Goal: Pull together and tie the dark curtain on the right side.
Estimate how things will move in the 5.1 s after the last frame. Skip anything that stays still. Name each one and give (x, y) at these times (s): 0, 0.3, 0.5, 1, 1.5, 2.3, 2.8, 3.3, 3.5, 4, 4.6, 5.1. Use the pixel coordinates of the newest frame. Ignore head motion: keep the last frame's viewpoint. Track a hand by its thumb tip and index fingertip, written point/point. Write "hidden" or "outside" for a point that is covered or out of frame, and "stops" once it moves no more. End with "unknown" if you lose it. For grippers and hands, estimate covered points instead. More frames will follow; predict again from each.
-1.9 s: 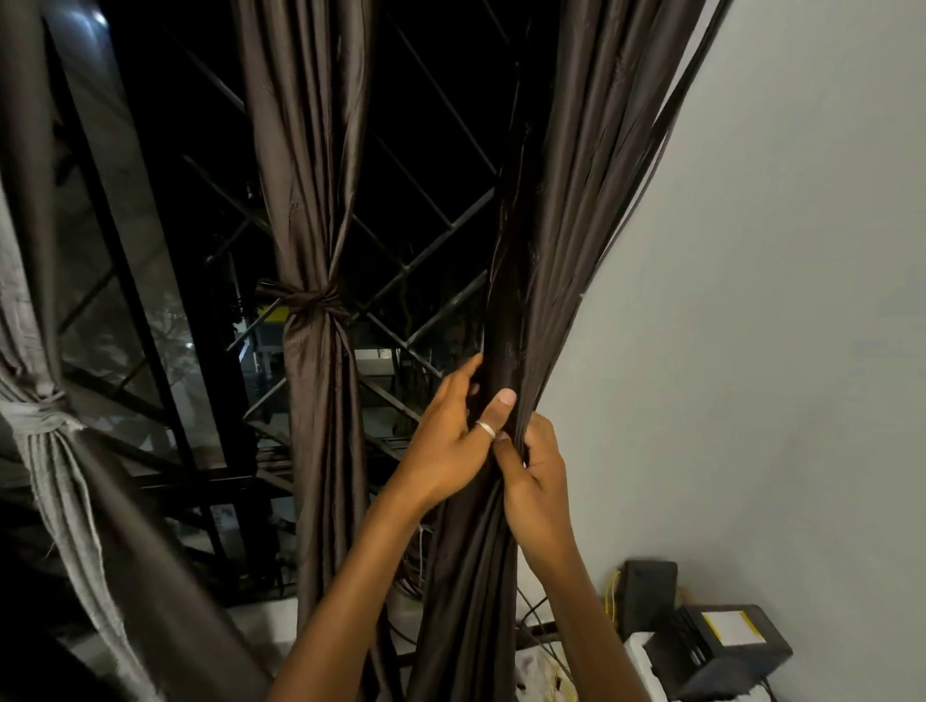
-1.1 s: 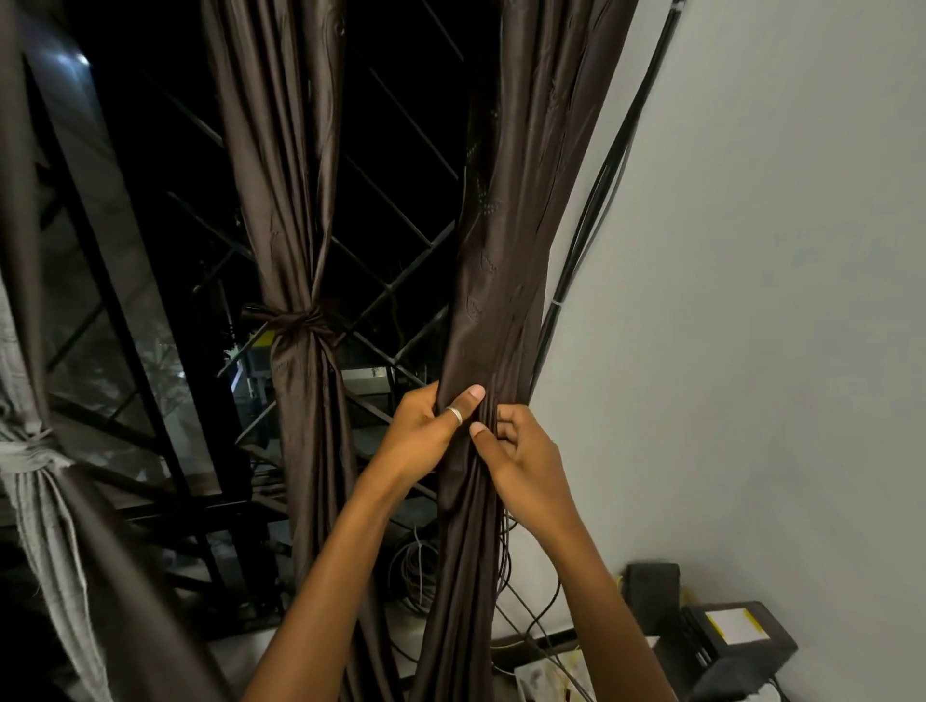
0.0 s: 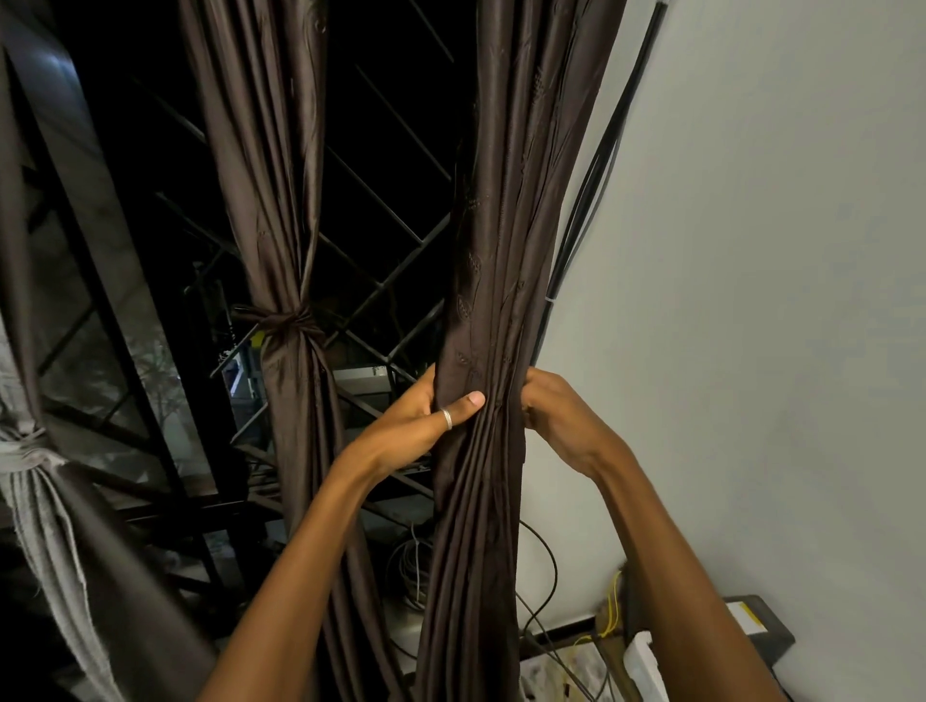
dark brown curtain: (482, 376) (479, 369) (476, 368) (468, 371) (456, 371) (462, 371) (457, 367) (466, 367) (460, 362) (446, 360) (453, 364) (460, 361)
left hand: (480, 395)/(480, 364) (480, 389)/(462, 355) (482, 380)/(426, 332) (473, 381)/(447, 382) (438, 396)/(432, 390) (450, 363)/(459, 385) (445, 359)/(450, 378) (451, 362)/(457, 385) (439, 363)/(448, 382) (428, 361)/(434, 381) (440, 351)/(437, 370) (448, 351)/(441, 371)
right hand: (509, 392)/(480, 385) (509, 387)/(500, 392) (513, 372)/(512, 369) (509, 392)/(489, 379) (493, 400)/(482, 375) (428, 432)/(453, 393) (453, 425)/(447, 416) (488, 387)/(481, 374) (493, 363)/(490, 361) (469, 368)/(462, 356) (443, 414)/(465, 387) (465, 395)/(476, 392)

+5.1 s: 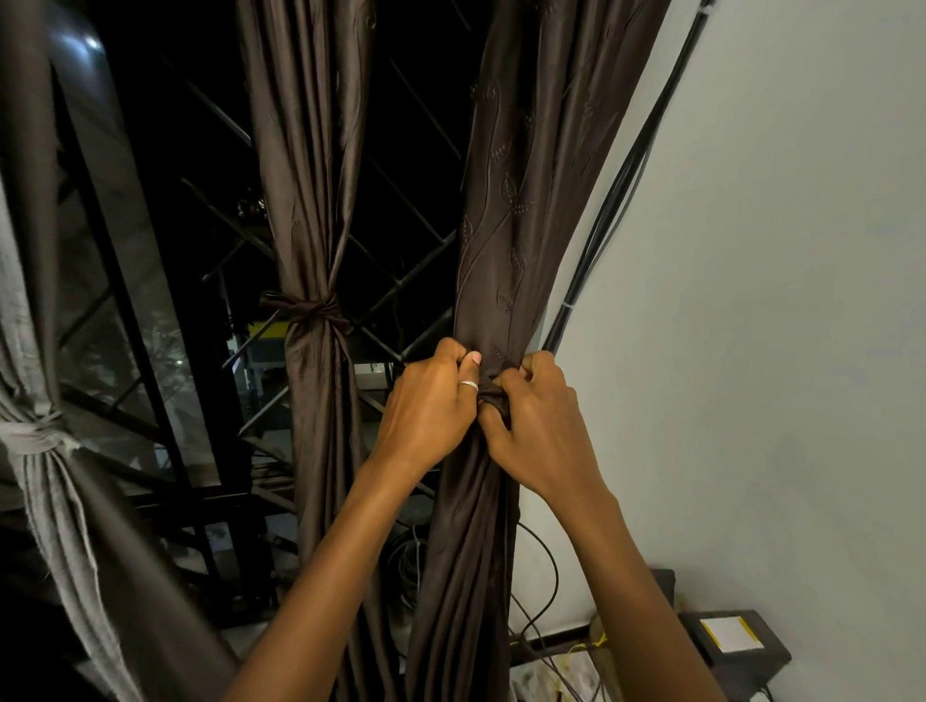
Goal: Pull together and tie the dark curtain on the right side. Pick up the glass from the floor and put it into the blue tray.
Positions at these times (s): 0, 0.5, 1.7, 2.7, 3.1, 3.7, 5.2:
dark brown curtain: (492, 365) (484, 376) (503, 381) (408, 691) stops
left hand: (475, 354)/(466, 374) (458, 364)/(462, 373) (449, 388)/(453, 392) (404, 586)/(398, 574) (294, 663)/(298, 654) outside outside
right hand: (489, 399)/(498, 397) (502, 401)/(498, 393) (545, 405)/(545, 408) (450, 571)/(440, 572) (384, 592)/(371, 595) outside outside

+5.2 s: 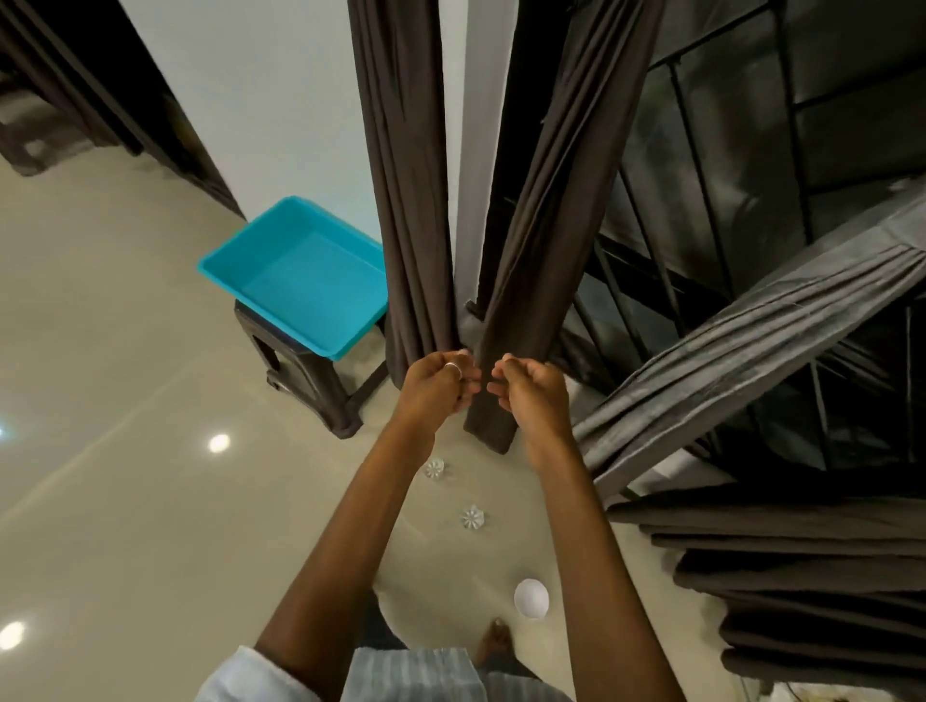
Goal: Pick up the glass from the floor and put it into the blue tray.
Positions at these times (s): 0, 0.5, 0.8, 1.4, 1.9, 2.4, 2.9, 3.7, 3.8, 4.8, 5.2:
clear patterned glass: (434, 468) (434, 468) (434, 468) (434, 468) (434, 468) (434, 468) (433, 469) (423, 452) (423, 438) (296, 362) (221, 332)
left hand: (454, 362)/(472, 356) (384, 344)/(393, 346) (399, 388)/(404, 393) (419, 457)/(418, 460) (421, 462)/(421, 469) (429, 458)/(422, 454) (426, 462)/(424, 459) (407, 444)/(415, 435) (404, 430)/(413, 422) (264, 344)/(267, 345) (170, 314)/(181, 308)
right hand: (504, 359)/(491, 371) (410, 346)/(407, 358) (412, 392)/(419, 399) (439, 464)/(441, 464) (441, 474)/(442, 475) (443, 472)/(449, 471) (438, 467)/(439, 464) (428, 452)/(437, 440) (427, 439)/(436, 427) (300, 361)/(313, 348) (223, 333)/(243, 323)

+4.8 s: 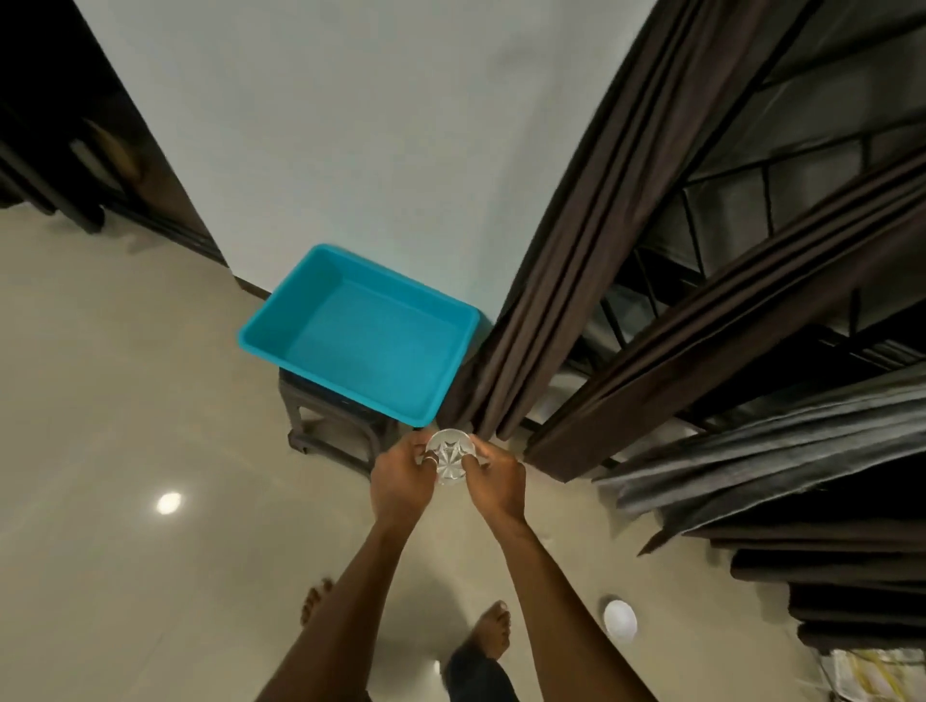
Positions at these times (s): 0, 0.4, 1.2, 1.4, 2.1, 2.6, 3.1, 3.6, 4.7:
clear patterned glass: (450, 454) (355, 436) (328, 321) (339, 314) (325, 291) (328, 296) (341, 279) (347, 288) (347, 288)
left hand: (432, 446)/(429, 445) (329, 432)/(329, 420) (307, 313)/(304, 306) (319, 306)/(318, 299) (303, 283)/(306, 277) (311, 292)/(318, 298) (328, 276)/(336, 273) (328, 288)/(327, 285) (372, 358)/(379, 356)
right hand: (467, 457)/(469, 436) (377, 440)/(389, 422) (342, 327)/(354, 314) (353, 322)/(367, 310) (330, 302)/(348, 295) (326, 295)/(331, 299) (342, 283)/(351, 278) (348, 294)/(365, 299) (398, 352)/(394, 351)

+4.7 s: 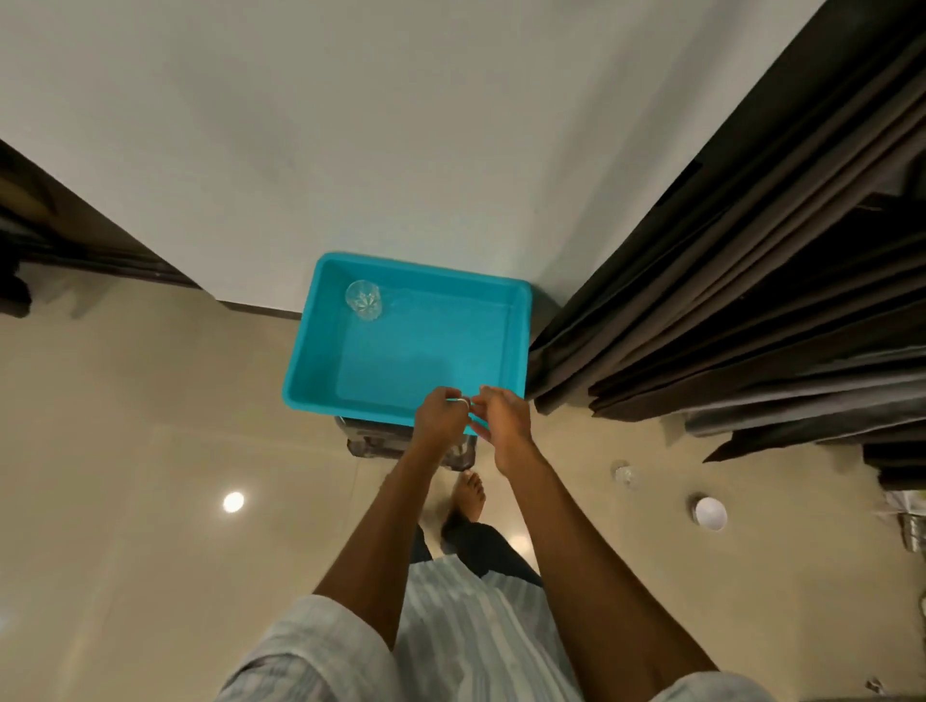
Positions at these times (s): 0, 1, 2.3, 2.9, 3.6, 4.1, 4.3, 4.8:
left hand: (458, 407)/(459, 397) (565, 475)/(573, 479) (798, 519)/(816, 520) (795, 543)/(812, 546) (755, 546)/(747, 537) (686, 500)/(676, 499) (661, 487)/(649, 483) (635, 484)/(615, 474)
right hand: (485, 392)/(483, 395) (605, 508)/(592, 499) (840, 548)/(827, 535) (827, 554)/(812, 547) (799, 544)/(786, 535) (707, 504)/(700, 496) (686, 493)/(682, 486) (653, 481)/(657, 473)

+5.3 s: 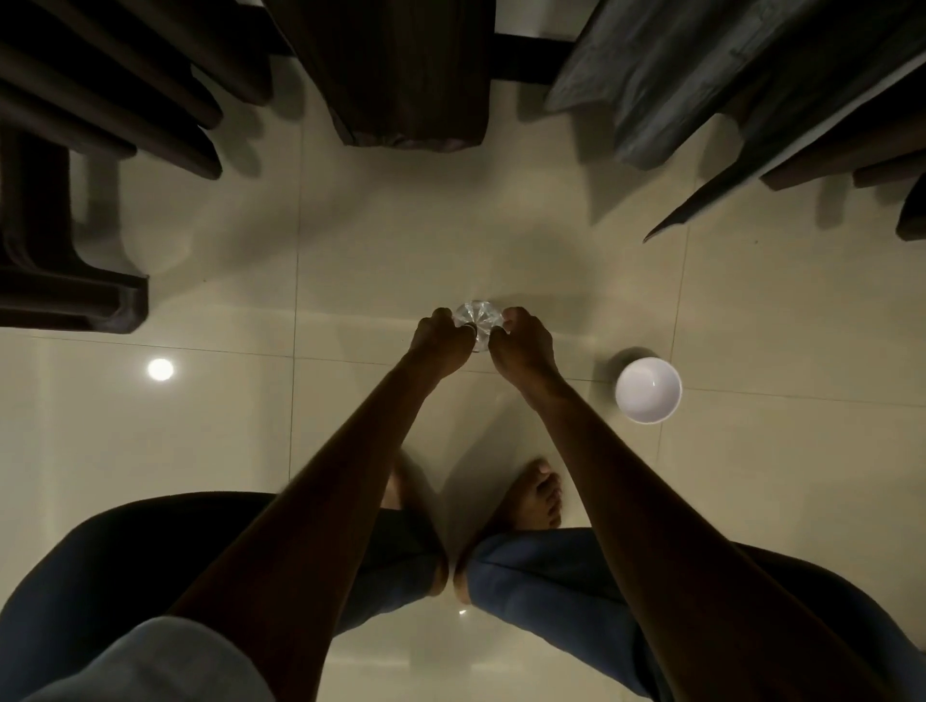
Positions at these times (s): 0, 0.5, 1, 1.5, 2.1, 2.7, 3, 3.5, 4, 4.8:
clear patterned glass: (477, 323) (476, 325) (503, 318) hidden hidden hidden hidden hidden hidden hidden
right hand: (501, 336)/(502, 323) (495, 330)/(498, 319) (543, 337)/(542, 299) unknown

